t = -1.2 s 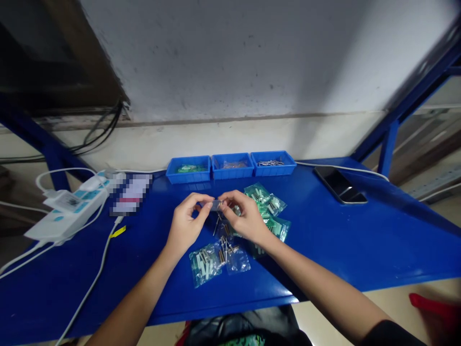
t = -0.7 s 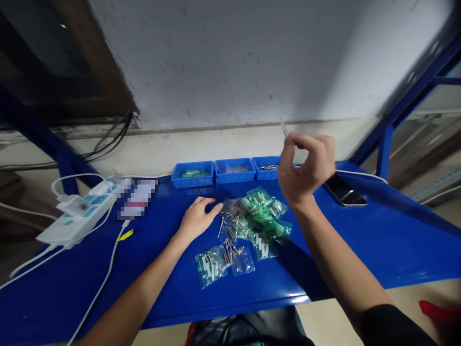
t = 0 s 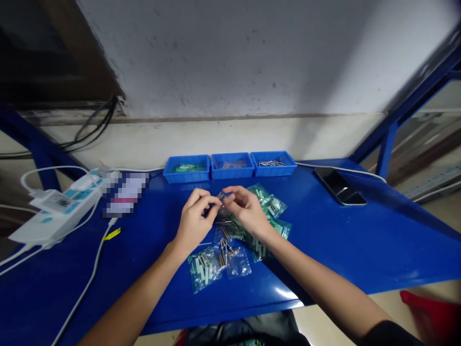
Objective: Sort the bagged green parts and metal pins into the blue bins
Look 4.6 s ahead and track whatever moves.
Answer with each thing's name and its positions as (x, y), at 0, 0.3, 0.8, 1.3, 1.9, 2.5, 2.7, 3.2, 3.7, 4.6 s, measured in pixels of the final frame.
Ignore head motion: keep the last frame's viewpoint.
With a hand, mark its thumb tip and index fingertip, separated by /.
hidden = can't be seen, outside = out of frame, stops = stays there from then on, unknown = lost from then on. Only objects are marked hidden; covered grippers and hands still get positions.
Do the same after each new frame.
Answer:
small clear bag of pins: (223, 198) (219, 201) (221, 193) (217, 198) (221, 205) (226, 197) (233, 192) (281, 124) hidden hidden
small clear bag of pins: hidden hidden hidden hidden hidden hidden hidden (226, 212) (222, 202) (222, 203)
left hand: (216, 206)/(221, 205) (212, 195)/(219, 199) (218, 205)/(222, 204) (212, 194)/(215, 201) (216, 199)/(223, 203) (214, 205)/(226, 200) (217, 205)/(226, 200) (220, 210)/(219, 212) (214, 203)/(215, 204) (216, 202)/(216, 204)
right hand: (224, 197)/(224, 192) (228, 202)/(222, 201) (224, 196)/(218, 200) (231, 205)/(217, 202) (225, 199)/(219, 197) (228, 191)/(226, 206) (231, 191)/(230, 191) (279, 131)/(274, 127) (229, 193)/(224, 197) (235, 207)/(224, 204)

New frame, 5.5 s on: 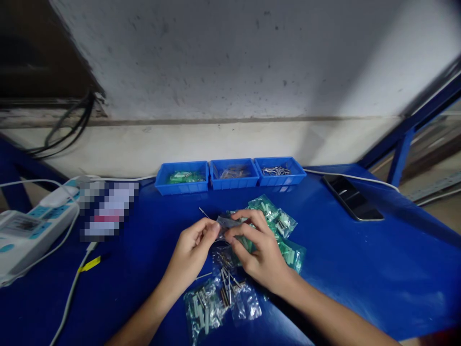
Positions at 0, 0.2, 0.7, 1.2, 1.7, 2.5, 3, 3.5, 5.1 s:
small clear bag of pins: (227, 225) (222, 215) (227, 223) (225, 227) (225, 228) (228, 230) hidden hidden hidden
left hand: (217, 226)/(222, 235) (217, 227)/(218, 226) (223, 230)/(231, 231) (217, 231)/(222, 230) (214, 223)/(226, 235) (226, 239)/(231, 232) (218, 230)/(219, 225) (213, 234)/(216, 226) (215, 213)/(222, 213)
right hand: (234, 237)/(227, 240) (234, 239)/(225, 230) (237, 227)/(227, 223) (232, 236)/(224, 232) (239, 232)/(229, 231) (240, 233)/(227, 226) (259, 170)/(251, 157) (220, 240)/(217, 225) (241, 229)/(228, 228)

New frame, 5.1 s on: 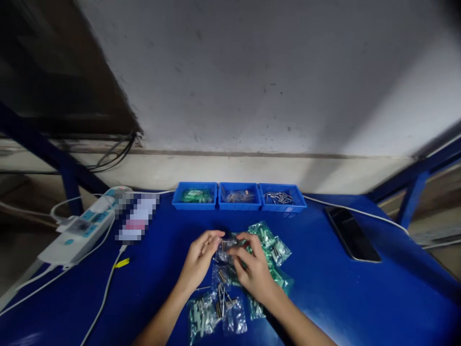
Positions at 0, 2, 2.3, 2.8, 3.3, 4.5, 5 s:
small clear bag of pins: (226, 249) (240, 202) (237, 203) (231, 203) (235, 193) (233, 190) (290, 177)
left hand: (218, 238)/(223, 236) (194, 193)/(216, 191) (231, 202)/(232, 184) (225, 195)/(230, 199) (225, 188)/(227, 190) (226, 199)/(235, 198) (205, 227)/(212, 222)
right hand: (237, 253)/(226, 252) (258, 204)/(248, 194) (254, 202)/(239, 194) (234, 195)/(234, 196) (243, 201)/(235, 204) (240, 187)/(235, 199) (285, 189)/(285, 180)

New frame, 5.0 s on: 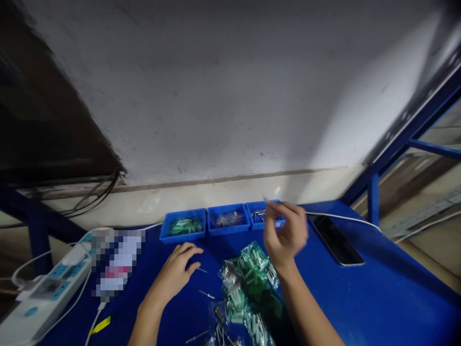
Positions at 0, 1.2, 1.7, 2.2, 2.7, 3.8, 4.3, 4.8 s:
loose metal pin: (202, 270) (215, 272) (270, 220) hidden hidden hidden hidden hidden
loose metal pin: (207, 294) (207, 294) (207, 294) (218, 272) (220, 275) hidden hidden hidden
small clear bag of pins: hidden hidden (229, 273) hidden hidden (232, 276) (229, 268) (220, 270)
left hand: (198, 260)/(205, 253) (211, 270)/(212, 277) (203, 284)/(208, 279) (210, 269)/(215, 272) (211, 271)/(217, 268) (226, 278)/(225, 272) (223, 282)/(228, 285) (215, 273)/(219, 272)
right hand: (265, 212)/(263, 206) (223, 268)/(223, 272) (269, 228)/(270, 230) (230, 271)/(227, 266) (224, 278)/(223, 277) (276, 228)/(278, 221) (232, 268)/(232, 276) (232, 280)/(225, 270)

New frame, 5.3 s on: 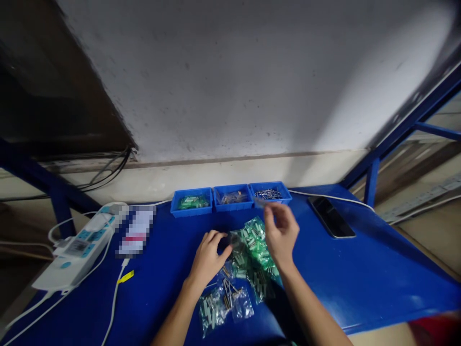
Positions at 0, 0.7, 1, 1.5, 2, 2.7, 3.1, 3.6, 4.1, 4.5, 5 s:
small clear bag of pins: hidden (229, 232) (230, 236) (226, 233) (247, 217) hidden hidden hidden hidden hidden hidden
small clear bag of pins: hidden hidden hidden hidden hidden (225, 239) (226, 232) (234, 234) (243, 190) hidden hidden
left hand: (230, 245)/(230, 239) (225, 239)/(225, 237) (224, 240)/(228, 242) (218, 233)/(223, 233) (224, 239)/(226, 231) (218, 238)/(222, 244) (223, 239)/(228, 234) (225, 243)/(234, 240) (232, 240)/(229, 233) (221, 235)/(223, 236) (217, 231)/(223, 232)
right hand: (267, 211)/(266, 209) (234, 239)/(232, 231) (235, 230)/(236, 240) (238, 240)/(229, 236) (255, 213)/(250, 211) (234, 230)/(232, 239) (233, 239)/(227, 237) (237, 231)/(232, 238) (246, 201)/(243, 196) (232, 224)/(228, 227) (239, 245)/(229, 248)

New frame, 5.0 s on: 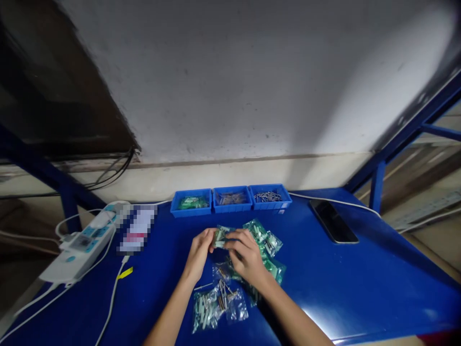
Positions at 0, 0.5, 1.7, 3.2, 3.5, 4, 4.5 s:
bag of green parts: (221, 237) (229, 231) (241, 232) (226, 235) (215, 240) (177, 186) (190, 203)
left hand: (214, 231)/(221, 232) (225, 242)/(230, 238) (231, 234)/(240, 237) (222, 247)/(226, 246) (215, 242)/(222, 241) (178, 197)/(179, 186) (225, 269)/(228, 249)
right hand: (235, 246)/(225, 248) (235, 235)/(230, 238) (252, 231)/(248, 231) (229, 239)/(225, 244) (230, 249)/(219, 237) (238, 239)/(229, 233) (240, 234)/(234, 231)

